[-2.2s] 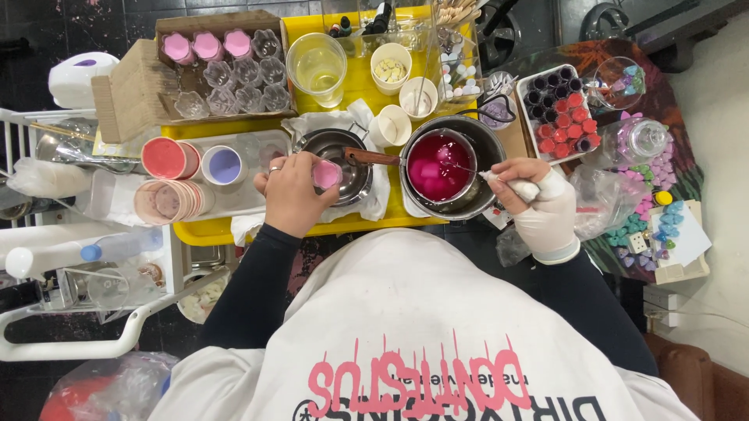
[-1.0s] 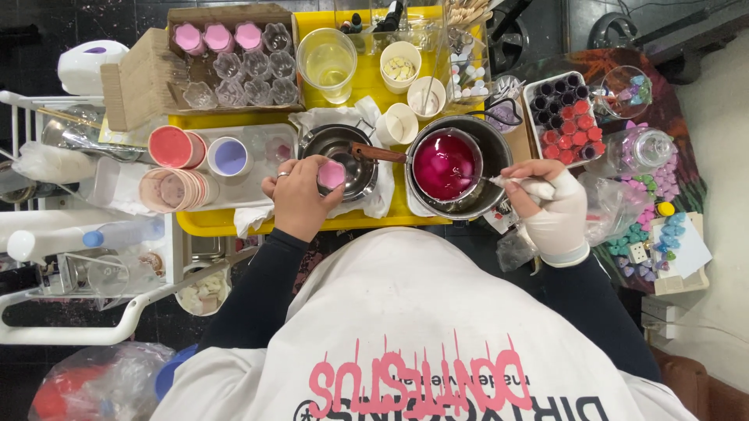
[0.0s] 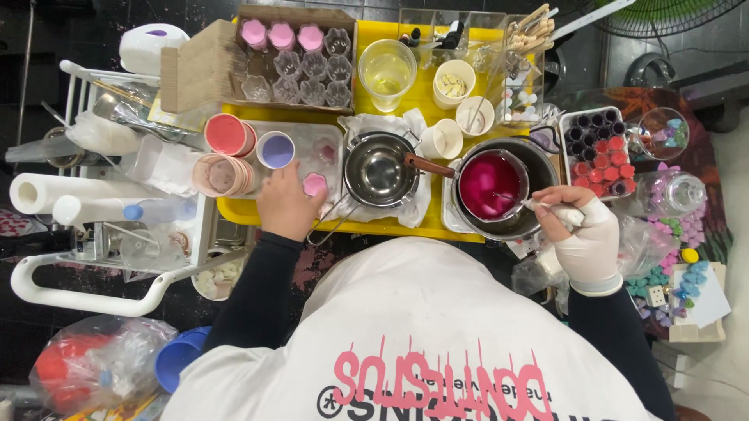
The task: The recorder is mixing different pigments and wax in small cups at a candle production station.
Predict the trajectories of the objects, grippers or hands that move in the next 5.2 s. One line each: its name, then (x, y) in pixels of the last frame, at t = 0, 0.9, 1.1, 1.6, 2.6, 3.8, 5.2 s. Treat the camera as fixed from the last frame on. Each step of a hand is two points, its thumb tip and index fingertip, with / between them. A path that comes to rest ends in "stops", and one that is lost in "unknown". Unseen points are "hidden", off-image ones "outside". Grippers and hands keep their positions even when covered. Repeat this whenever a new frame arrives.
pink flower-shaped candle mold: (310, 37) (315, 36) (315, 35) (349, 124) (378, 160) (386, 161) (386, 161)
pink flower-shaped candle mold: (282, 35) (282, 35) (282, 35) (282, 35) (282, 35) (286, 26) (366, 175)
metal stirrer with white wrapped handle: (534, 206) (525, 211) (528, 208) (526, 215) (528, 202) (526, 205) (515, 216)
left hand: (319, 190)/(297, 163) (324, 53)/(298, 37) (326, 54)/(296, 42) (354, 142)/(342, 115) (367, 169)/(371, 136) (294, 40)/(270, 21) (371, 190)/(353, 176)
right hand: (540, 211)/(547, 201) (532, 219)/(539, 211) (535, 216)/(542, 207) (530, 223)/(533, 211) (529, 215)/(535, 207) (532, 216)/(540, 209) (509, 225)/(521, 217)

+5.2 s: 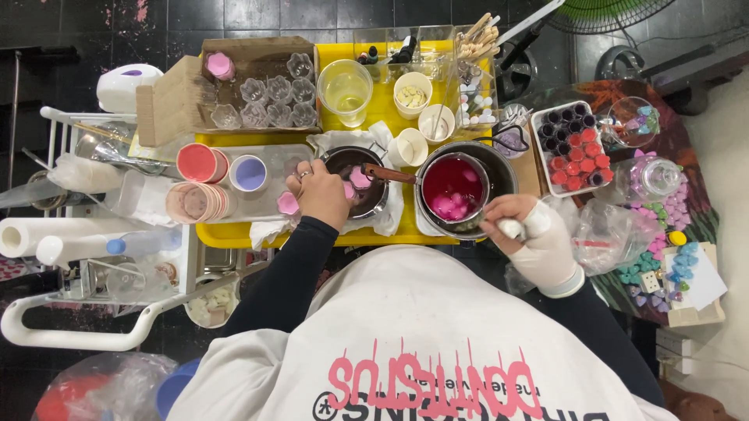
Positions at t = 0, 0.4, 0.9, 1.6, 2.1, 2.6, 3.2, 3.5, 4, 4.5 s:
paper cup of purple wax: (248, 173) (248, 173) (248, 173) (254, 167) (261, 171) (325, 191) (413, 223) (421, 222) (419, 224) (419, 209)
metal stirrer with white wrapped handle: (489, 219) (457, 217) (506, 182) (518, 190) (518, 195) (521, 184) (513, 194) (503, 194) (512, 195) (518, 191)
left hand: (353, 204)/(334, 192) (357, 201)/(339, 187) (316, 193)/(304, 178) (272, 182)/(242, 163) (281, 189)/(241, 146) (349, 216)/(292, 133) (428, 250)/(424, 181) (434, 240)/(429, 199) (433, 243)/(432, 202) (441, 240)/(412, 184)
right hand: (484, 228)/(495, 219) (451, 232)/(455, 221) (508, 189)/(515, 177) (543, 193)/(552, 185) (543, 196)/(552, 189) (537, 188)/(555, 178) (542, 203)/(548, 192) (525, 201)/(534, 189) (542, 191)/(545, 184) (551, 192)/(553, 182)

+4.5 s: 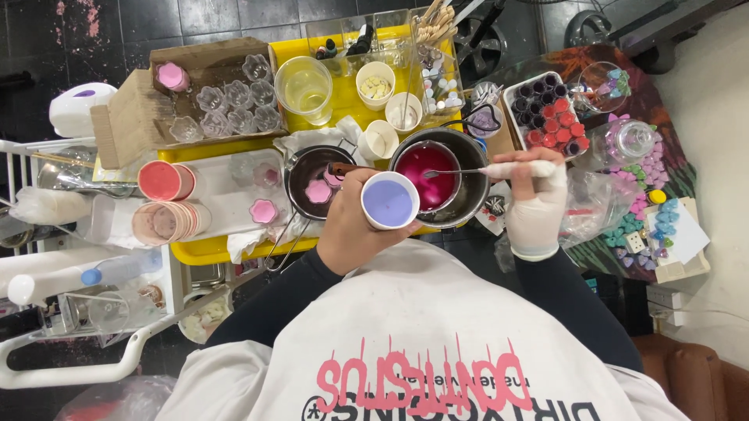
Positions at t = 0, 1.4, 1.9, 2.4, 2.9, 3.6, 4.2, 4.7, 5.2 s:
paper cup of purple wax: (390, 201) (402, 217) (389, 220) (400, 223) (404, 221) (411, 236) (401, 231) (406, 229) (406, 254)
metal stirrer with white wrapped handle: (488, 171) (442, 242) (427, 237) (418, 234) (431, 192) (444, 208) (450, 190) (457, 187) (445, 205)
left hand: (416, 229)/(380, 177) (423, 238)/(409, 191) (415, 239)/(393, 190) (424, 246)/(405, 193) (424, 243)/(407, 189) (411, 276)/(430, 226) (419, 255)/(414, 204) (425, 249)/(415, 198) (397, 306)/(436, 255)
right hand: (520, 168)/(522, 158) (441, 275)/(459, 249) (423, 269)/(435, 247) (416, 247)/(411, 234) (428, 172)/(437, 156) (456, 212)/(453, 196) (466, 169)/(472, 154) (482, 161)/(489, 153) (464, 196)/(457, 174)

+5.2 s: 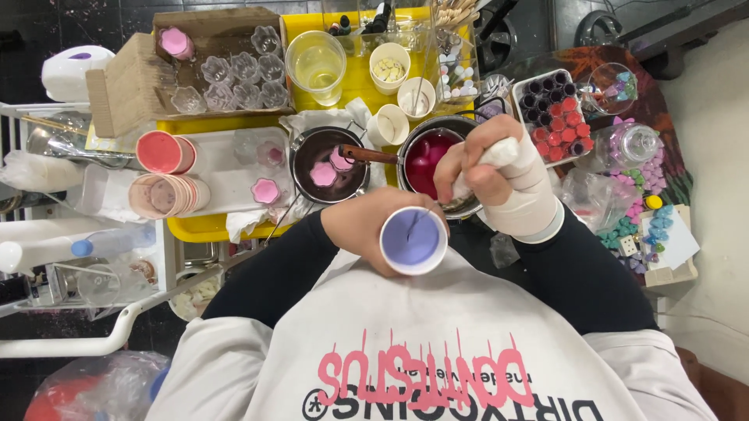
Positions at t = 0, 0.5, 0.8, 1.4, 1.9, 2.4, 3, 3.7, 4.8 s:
paper cup of purple wax: (413, 240) (423, 230) (422, 220) (424, 229) (422, 214) (420, 196) (430, 236) (422, 233) (419, 209)
metal stirrer with white wrapped handle: (458, 191) (464, 186) (463, 187) (471, 213) (459, 192) (462, 182) (465, 205) (459, 247) (471, 220)
left hand: (400, 293)/(441, 243) (435, 256)/(441, 207) (436, 249)/(437, 197) (426, 263)/(442, 205) (436, 240)/(437, 192) (435, 200)/(416, 164) (413, 282)/(451, 232) (404, 273)/(446, 233) (437, 232)/(424, 176)
right hand: (479, 181)/(472, 160) (469, 171)/(485, 154) (472, 177)/(490, 164) (475, 238)/(478, 201) (449, 201)/(463, 182) (462, 181)/(481, 170) (492, 226)/(464, 204) (466, 295)/(474, 263) (473, 225)/(510, 235)

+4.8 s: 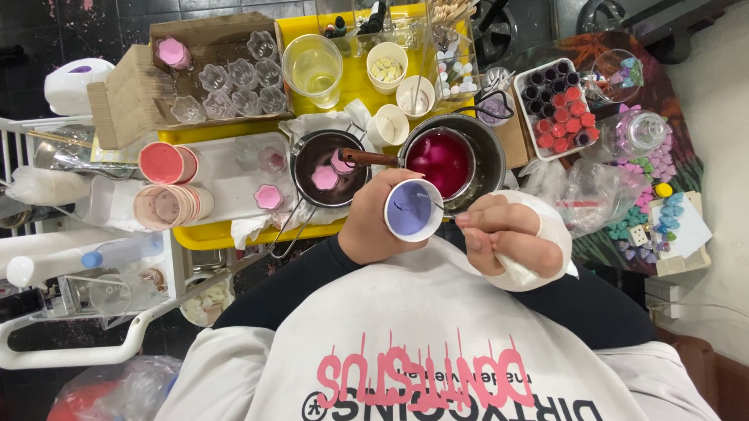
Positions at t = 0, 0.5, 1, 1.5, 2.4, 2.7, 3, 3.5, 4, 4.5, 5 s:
paper cup of purple wax: (413, 209) (407, 209) (413, 221) (412, 215) (424, 230) (427, 227) (431, 216) (428, 210) (442, 247) (450, 235) (446, 221)
metal stirrer with white wrapped handle: (463, 221) (450, 222) (451, 193) (455, 178) (472, 194) (482, 201) (490, 198) (501, 194) (489, 200) (495, 197) (508, 202)
left hand: (433, 232)/(417, 177) (430, 226)/(406, 177) (431, 245)/(416, 191) (433, 241)/(414, 186) (432, 267)/(444, 207) (445, 258)/(445, 199) (453, 246)/(444, 189) (449, 221)/(435, 179) (426, 297)/(474, 252) (460, 271)/(470, 213) (465, 247)/(461, 192)
right hand: (466, 226)/(503, 235) (444, 211)/(470, 219) (454, 162)/(477, 169) (463, 131)/(484, 138) (480, 182)/(488, 177) (499, 188)/(506, 181) (506, 177)/(510, 180) (527, 175)/(525, 176) (506, 191)/(504, 188) (504, 188)/(505, 183) (523, 190)/(528, 185)

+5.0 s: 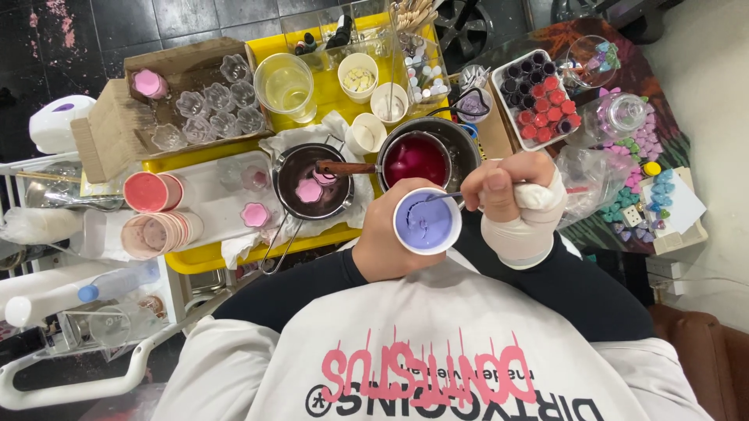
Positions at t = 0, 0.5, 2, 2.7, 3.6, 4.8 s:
paper cup of purple wax: (427, 220) (423, 216) (428, 214) (421, 184) (414, 161) (397, 179)
metal stirrer with white wrapped handle: (482, 196) (494, 203) (493, 192) (501, 172) (484, 161) (450, 232)
left hand: (448, 244)/(438, 191) (443, 236)/(434, 191) (448, 247)/(441, 184) (440, 187)/(414, 151) (405, 165)/(430, 138) (421, 181)/(382, 147)
right hand: (493, 183)/(500, 178) (525, 193)/(524, 186) (513, 173)/(513, 173) (543, 133)/(532, 142) (522, 136)/(510, 138) (445, 293)/(477, 272)

